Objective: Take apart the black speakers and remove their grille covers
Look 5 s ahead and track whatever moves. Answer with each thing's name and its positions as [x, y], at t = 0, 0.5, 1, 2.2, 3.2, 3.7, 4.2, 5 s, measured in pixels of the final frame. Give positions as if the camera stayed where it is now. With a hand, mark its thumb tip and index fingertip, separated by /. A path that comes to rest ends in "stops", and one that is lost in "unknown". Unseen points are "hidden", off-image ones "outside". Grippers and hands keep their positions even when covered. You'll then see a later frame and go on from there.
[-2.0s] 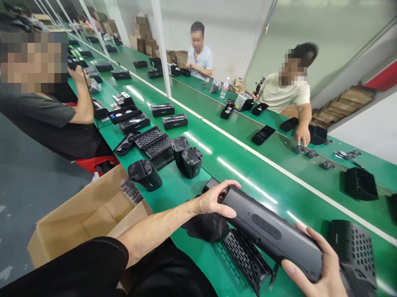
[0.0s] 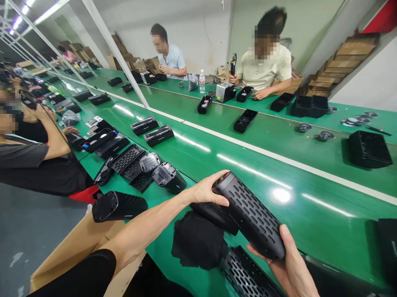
black speaker: [251, 214] [275, 187] [290, 207] stops
black perforated grille cover: [249, 276] [249, 276] [249, 276] [249, 276] [250, 296] outside outside [228, 292]
black mesh cloth piece: hidden hidden hidden [251, 289] outside outside outside [227, 294]
left hand: [228, 208]/[229, 172] [211, 206]/[210, 208] [186, 244]/[188, 246] [217, 251]/[216, 251] [236, 262]/[226, 261] [218, 261]/[219, 252] [208, 256]/[209, 248] [204, 251]/[210, 241]
right hand: [277, 227]/[264, 222] [279, 197]/[285, 198] [253, 227]/[259, 230] outside outside outside outside outside

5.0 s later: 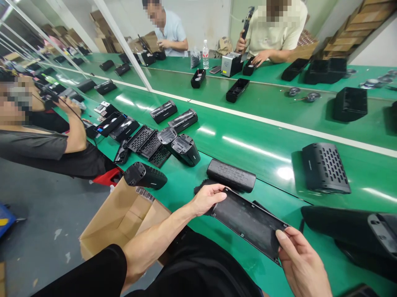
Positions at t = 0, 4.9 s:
left hand: [228, 195]/[231, 192] [220, 176]/[231, 148]

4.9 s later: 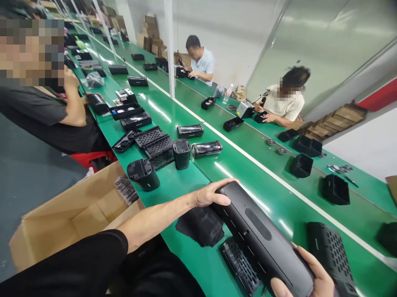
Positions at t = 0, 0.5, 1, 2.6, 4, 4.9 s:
black speaker: [263, 239] [248, 239] [256, 231] [285, 214] stops
black mesh cloth piece: hidden hidden hidden [205, 222] [206, 228] [234, 259]
left hand: [229, 202]/[238, 181] [241, 195]/[237, 197] [253, 197]/[249, 188] [191, 213]/[191, 217] [192, 217]/[194, 210] [188, 220]/[194, 211]

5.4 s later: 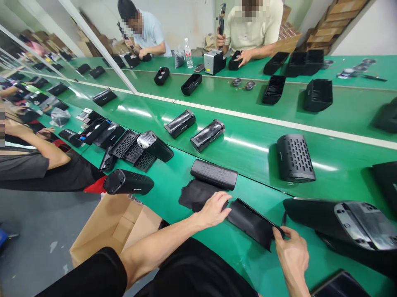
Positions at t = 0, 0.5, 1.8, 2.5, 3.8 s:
black perforated grille cover: [253, 222] [254, 225] [252, 234] [249, 227] [243, 221]
black mesh cloth piece: [251, 224] [251, 227] [251, 233] [248, 226] [244, 223]
left hand: [229, 209]/[232, 198] [239, 203]/[241, 201] [232, 207]/[232, 202] [229, 202]/[231, 196] [223, 198]/[225, 191]
right hand: [276, 226]/[281, 229] [277, 227]/[283, 231] [280, 240]/[281, 231] [275, 240]/[279, 226] [273, 237]/[275, 226]

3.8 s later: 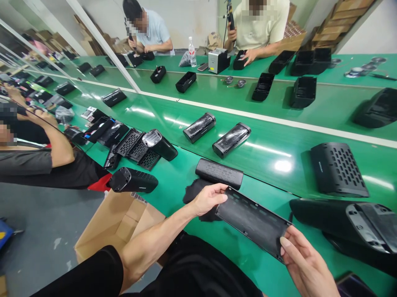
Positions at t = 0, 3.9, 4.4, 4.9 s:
black speaker: hidden [276, 174] [265, 180] [272, 181]
left hand: [230, 198]/[232, 190] [221, 195]/[240, 163] [201, 194]/[216, 137] [213, 193]/[226, 166]

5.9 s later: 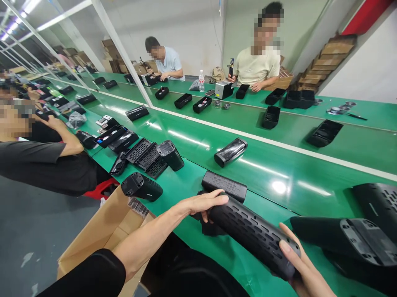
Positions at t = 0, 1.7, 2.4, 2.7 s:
black speaker: [254, 233] [283, 173] stops
black perforated grille cover: [256, 233] [256, 233] [256, 233] [265, 242]
black mesh cloth piece: hidden [217, 212] [241, 243] [261, 243]
left hand: [229, 199]/[227, 192] [221, 219]/[218, 212] [239, 234]/[240, 226] [249, 226]/[252, 220]
right hand: [284, 233]/[280, 222] [279, 187]/[289, 193] [252, 237]/[251, 243] [279, 247]/[285, 252]

